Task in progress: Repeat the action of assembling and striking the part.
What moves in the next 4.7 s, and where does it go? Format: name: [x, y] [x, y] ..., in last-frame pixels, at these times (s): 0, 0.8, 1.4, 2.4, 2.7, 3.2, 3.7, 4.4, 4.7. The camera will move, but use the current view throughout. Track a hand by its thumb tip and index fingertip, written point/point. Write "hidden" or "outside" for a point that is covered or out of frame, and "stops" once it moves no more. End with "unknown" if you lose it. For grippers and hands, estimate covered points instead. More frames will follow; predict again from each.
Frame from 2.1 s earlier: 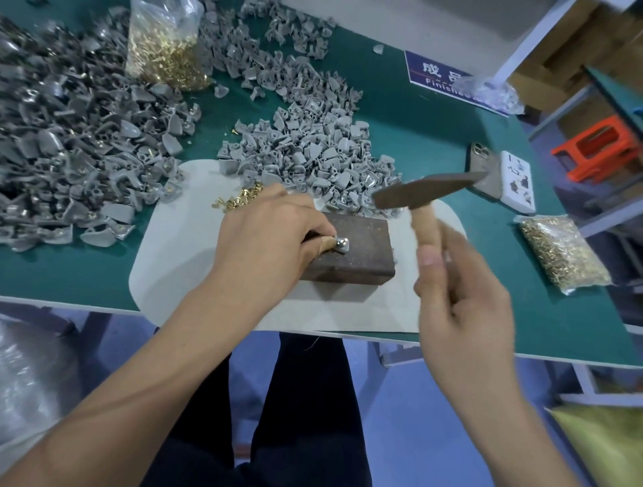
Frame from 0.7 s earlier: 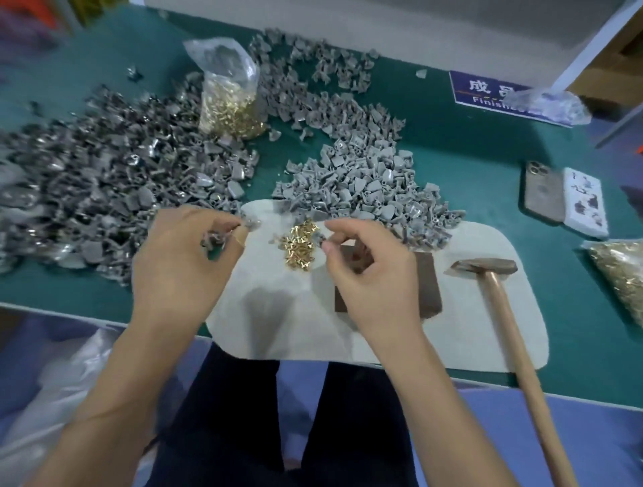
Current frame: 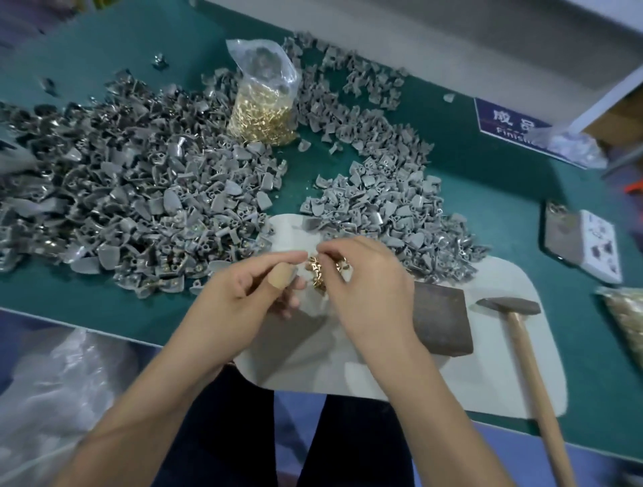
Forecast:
wooden-handled hammer: [532, 374] [532, 374] [532, 374] [532, 374] [532, 374] [542, 354] [543, 370] [523, 359] [514, 364]
small gray plastic clip: hidden [361, 287] [423, 329] [418, 323] [420, 324] stops
left hand: [288, 266]/[307, 256] [354, 280]/[358, 269] [416, 326]/[423, 317] [415, 327]/[417, 324] [416, 327]/[418, 323] [416, 325]/[414, 325] stops
right hand: [322, 254]/[317, 248] [381, 281]/[382, 274] [428, 325]/[424, 326] [432, 324]/[423, 327] [430, 326]/[420, 327] [537, 361]/[540, 362] [542, 371]/[499, 345] [520, 365]/[491, 326] [506, 373]/[481, 330]

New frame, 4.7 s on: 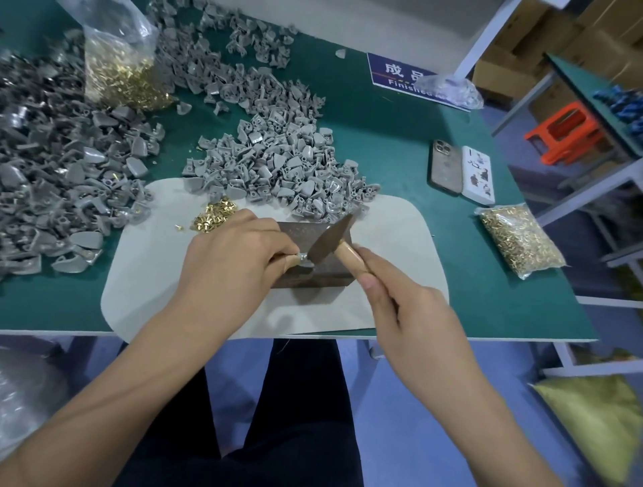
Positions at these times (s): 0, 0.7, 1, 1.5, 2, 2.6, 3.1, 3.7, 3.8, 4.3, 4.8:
wooden-handled hammer: [353, 261] [344, 268] [342, 272] [367, 266] [382, 252] [380, 227] stops
small gray plastic clip: hidden hidden hidden hidden hidden hidden [215, 184] [295, 229] [300, 233] [296, 256] [296, 255]
left hand: [296, 260]/[292, 260] [297, 257]/[295, 255] [299, 257]/[296, 253] [300, 255]/[297, 250] [107, 231]/[109, 232] [147, 230]/[151, 226] [217, 181]/[220, 160] [291, 222]/[296, 215] [294, 233]/[298, 223] [294, 253]/[297, 245] [293, 254]/[293, 247]
right hand: [364, 277]/[349, 249] [361, 286]/[346, 252] [362, 289]/[344, 254] [378, 282]/[367, 251] [386, 260]/[388, 248] [216, 230]/[223, 233] [227, 219]/[230, 220] [330, 223]/[324, 220] [334, 234]/[331, 221] [304, 256]/[294, 253] [302, 256]/[298, 255]

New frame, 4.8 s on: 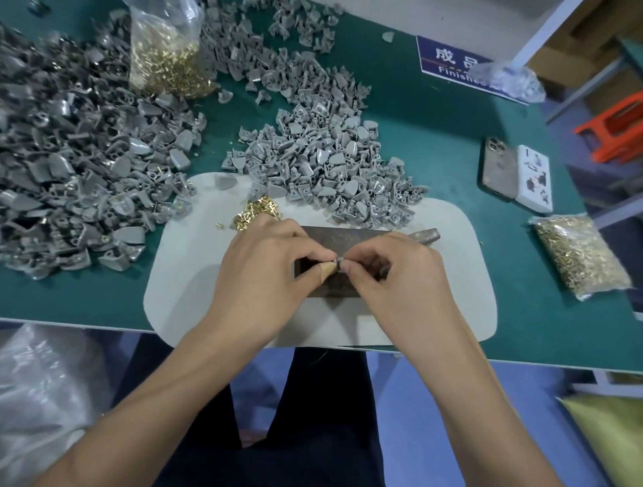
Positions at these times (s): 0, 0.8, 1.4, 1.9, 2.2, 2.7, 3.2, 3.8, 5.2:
wooden-handled hammer: [428, 238] [428, 238] [428, 238] [428, 238] [430, 276] [444, 258] [401, 268] [405, 253] [416, 259]
right hand: [345, 265]/[342, 265] [347, 258]/[339, 265] [344, 258]/[337, 266] [344, 258]/[338, 265] [434, 278]/[455, 280] [464, 266]/[435, 266] [419, 270]/[392, 282] [425, 257]/[405, 279] [434, 277]/[403, 255]

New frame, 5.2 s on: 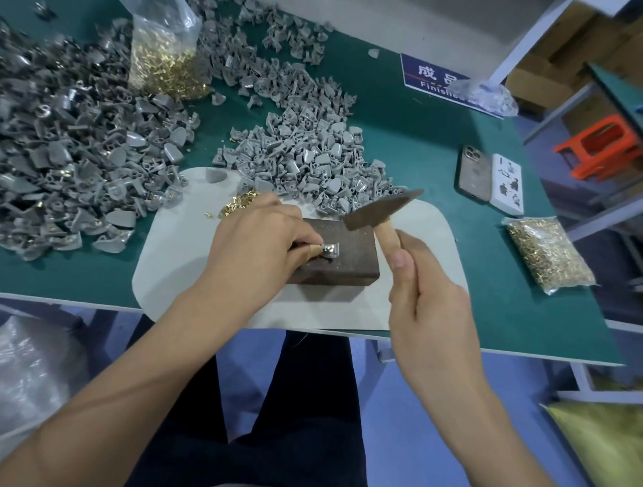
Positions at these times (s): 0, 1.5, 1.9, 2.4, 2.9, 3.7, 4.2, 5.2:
wooden-handled hammer: [388, 241] [380, 250] [371, 258] [375, 258] [378, 259] [414, 265] [442, 333] [442, 333]
small gray plastic clip: [330, 251] [329, 252] [328, 252] [329, 253] [329, 254] [283, 233] hidden hidden
left hand: [321, 249]/[320, 243] [314, 253]/[310, 250] [314, 250]/[309, 248] [315, 252]/[311, 249] [314, 256]/[308, 249] [269, 241]/[262, 240] [131, 200]/[124, 205] [234, 170]/[228, 165]
right hand: [400, 253]/[377, 239] [396, 259]/[374, 255] [391, 264]/[366, 257] [392, 266]/[371, 255] [397, 269]/[374, 251] [416, 278]/[412, 261] [219, 209]/[218, 210] [308, 206]/[295, 198]

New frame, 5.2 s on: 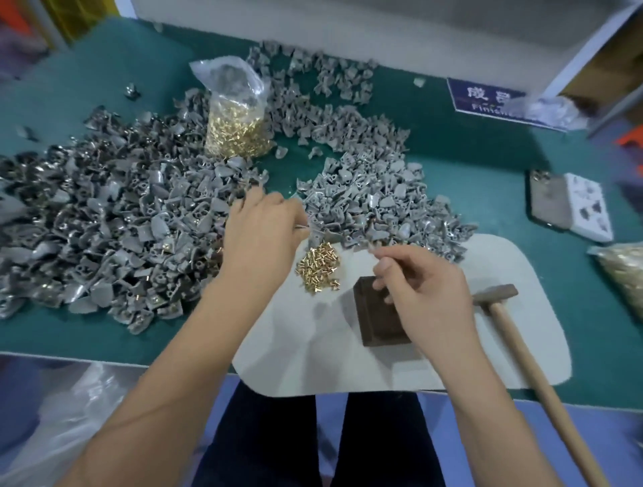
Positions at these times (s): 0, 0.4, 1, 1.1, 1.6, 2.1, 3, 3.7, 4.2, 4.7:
wooden-handled hammer: [532, 370] [532, 370] [532, 370] [532, 370] [532, 370] [532, 370] [532, 370] [505, 328] [481, 317] [497, 297]
small gray plastic clip: [302, 227] [424, 281] [430, 288] [429, 297] [405, 304] [402, 301] [402, 297] [408, 305] stops
tiny brass rivet: [371, 246] [435, 284] [444, 283] hidden hidden hidden hidden hidden hidden hidden
left hand: [310, 226]/[303, 221] [415, 278]/[441, 272] [430, 281]/[433, 277] [427, 289]/[429, 287] [398, 301]/[400, 291] [398, 301]/[399, 293] [397, 296]/[398, 289] [404, 294]/[398, 291] [406, 296]/[401, 290] [405, 299]/[401, 297]
right hand: [388, 260]/[376, 253] [435, 290]/[437, 285] [449, 288]/[448, 288] [445, 288]/[440, 290] [416, 300]/[412, 302] [410, 298]/[402, 304] [415, 295]/[412, 308] [495, 334]/[505, 328] [482, 314]/[479, 344] [499, 305]/[483, 325]

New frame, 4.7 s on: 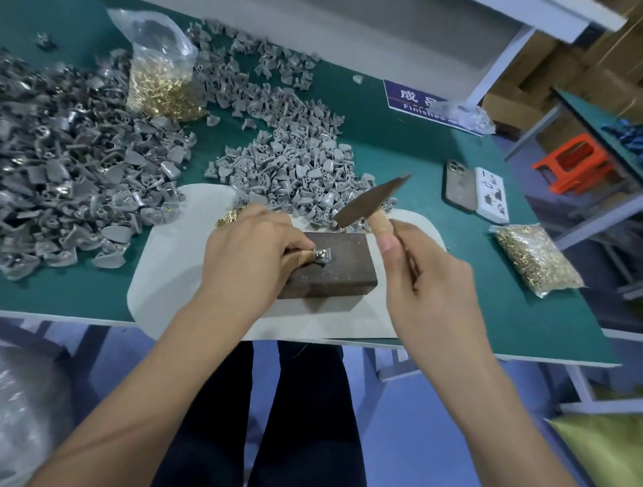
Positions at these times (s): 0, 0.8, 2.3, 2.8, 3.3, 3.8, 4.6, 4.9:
wooden-handled hammer: [383, 229] [371, 246] [383, 241] [394, 236] [386, 239] [383, 256] [406, 263] [424, 307]
small gray plastic clip: [321, 256] [322, 257] [324, 258] [324, 258] [325, 259] [325, 259] [297, 240] hidden
left hand: [316, 249]/[313, 248] [318, 249]/[312, 245] [316, 250]/[314, 247] [315, 250]/[314, 249] [318, 250]/[315, 249] [319, 250]/[315, 248] [284, 247]/[283, 245] [143, 219]/[141, 218]
right hand: [383, 235]/[374, 258] [381, 253]/[375, 269] [385, 252]/[374, 263] [392, 250]/[377, 249] [389, 253]/[380, 268] [389, 262]/[380, 272] [400, 254]/[390, 240] [262, 218]/[250, 212]

